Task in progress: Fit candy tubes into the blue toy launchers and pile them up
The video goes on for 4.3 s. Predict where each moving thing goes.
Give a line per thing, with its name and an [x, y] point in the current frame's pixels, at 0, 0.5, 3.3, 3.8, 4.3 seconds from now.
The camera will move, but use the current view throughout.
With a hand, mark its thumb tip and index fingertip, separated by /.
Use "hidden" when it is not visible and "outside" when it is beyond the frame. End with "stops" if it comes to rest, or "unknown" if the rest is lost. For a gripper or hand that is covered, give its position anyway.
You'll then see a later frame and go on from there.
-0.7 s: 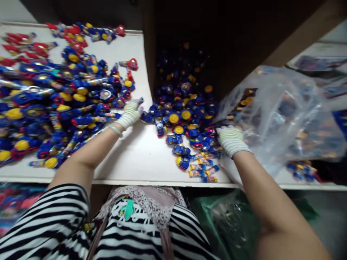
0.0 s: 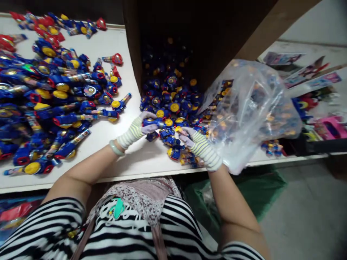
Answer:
clear plastic bag of candy tubes: [249, 112] [249, 112] hidden [253, 102] [246, 108]
blue toy launcher: [152, 123] [157, 129] hidden hidden hidden
candy tube with yellow cap: [182, 131] [171, 136] hidden hidden hidden
left hand: [155, 124]/[153, 118] [163, 132]/[161, 124] [160, 122]/[159, 114] [157, 121]/[155, 114] [151, 143]/[148, 128]
right hand: [182, 134]/[180, 126] [167, 138]/[167, 139] unknown

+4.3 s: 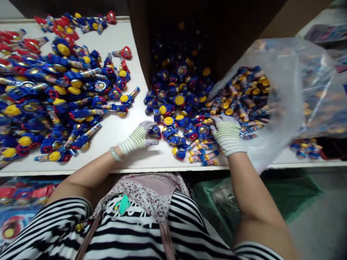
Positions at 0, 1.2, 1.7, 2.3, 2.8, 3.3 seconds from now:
blue toy launcher: hidden hidden hidden [159, 112] [159, 121] [148, 120]
candy tube with yellow cap: hidden hidden hidden [219, 132] [176, 121] [163, 133]
left hand: [159, 137]/[156, 122] [157, 136]/[162, 135] unknown
right hand: [210, 125]/[209, 117] [161, 140]/[164, 143] [178, 130]/[179, 123] [216, 134]/[218, 129] [169, 127]/[171, 121] [162, 134]/[163, 129]

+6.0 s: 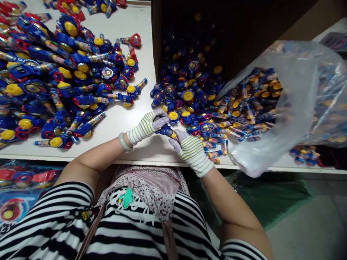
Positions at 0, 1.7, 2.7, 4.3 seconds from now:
blue toy launcher: [183, 138] [183, 138] [164, 130] hidden
candy tube with yellow cap: hidden [206, 150] [179, 140] hidden
blue toy launcher: [185, 151] [185, 151] [185, 151] [173, 146]
right hand: [170, 138]/[172, 134] [205, 153]/[204, 143] [176, 143]/[176, 136] [191, 154]/[195, 145]

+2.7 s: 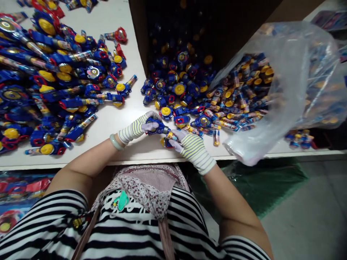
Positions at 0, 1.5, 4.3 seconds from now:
left hand: [160, 125]/[161, 121] [165, 139]/[175, 142] unknown
right hand: [170, 139]/[170, 132] [187, 148]/[191, 139] [193, 139]/[194, 132]

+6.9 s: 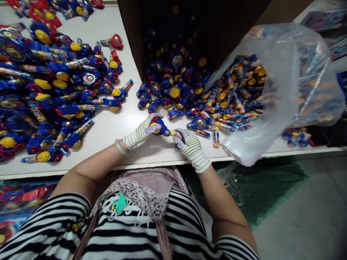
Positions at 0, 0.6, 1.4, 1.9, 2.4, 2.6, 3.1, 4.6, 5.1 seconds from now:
blue toy launcher: [168, 126] [158, 129] [152, 132] [134, 125] outside stops
candy tube with yellow cap: [176, 134] [166, 140] [167, 149] [147, 146] outside outside outside hidden hidden
blue toy launcher: hidden hidden hidden [153, 106] [153, 106] [152, 103] [152, 127] [151, 136] [122, 115]
candy tube with yellow cap: hidden [178, 140] [178, 140] [178, 140] [174, 137] [169, 136] [165, 132] [163, 146] [147, 125]
right hand: [173, 136]/[172, 130] [162, 140]/[164, 140] [164, 139]/[160, 151] [145, 138]/[141, 141] [173, 142]/[176, 131] [170, 140]/[171, 134] [162, 134]/[162, 127] [161, 145]/[161, 149] [166, 142]/[162, 145]

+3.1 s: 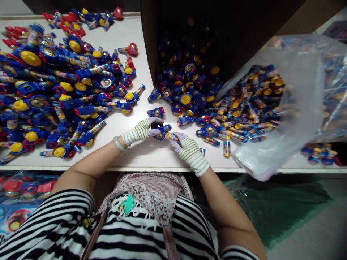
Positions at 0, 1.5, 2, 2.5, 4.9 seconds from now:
blue toy launcher: [162, 132] [160, 141] [136, 119] hidden hidden
candy tube with yellow cap: [175, 138] [173, 152] [160, 132] hidden hidden
candy tube with yellow cap: [202, 152] [202, 152] [202, 152] [195, 154] hidden
candy tube with yellow cap: [212, 142] [212, 142] [212, 142] [212, 142] [203, 142]
left hand: [160, 131]/[162, 123] [161, 149]/[169, 138] [151, 139]/[155, 127] unknown
right hand: [171, 140]/[171, 133] [170, 151]/[169, 155] [176, 148]/[170, 151] [198, 155]/[195, 149] [202, 145]/[203, 139]

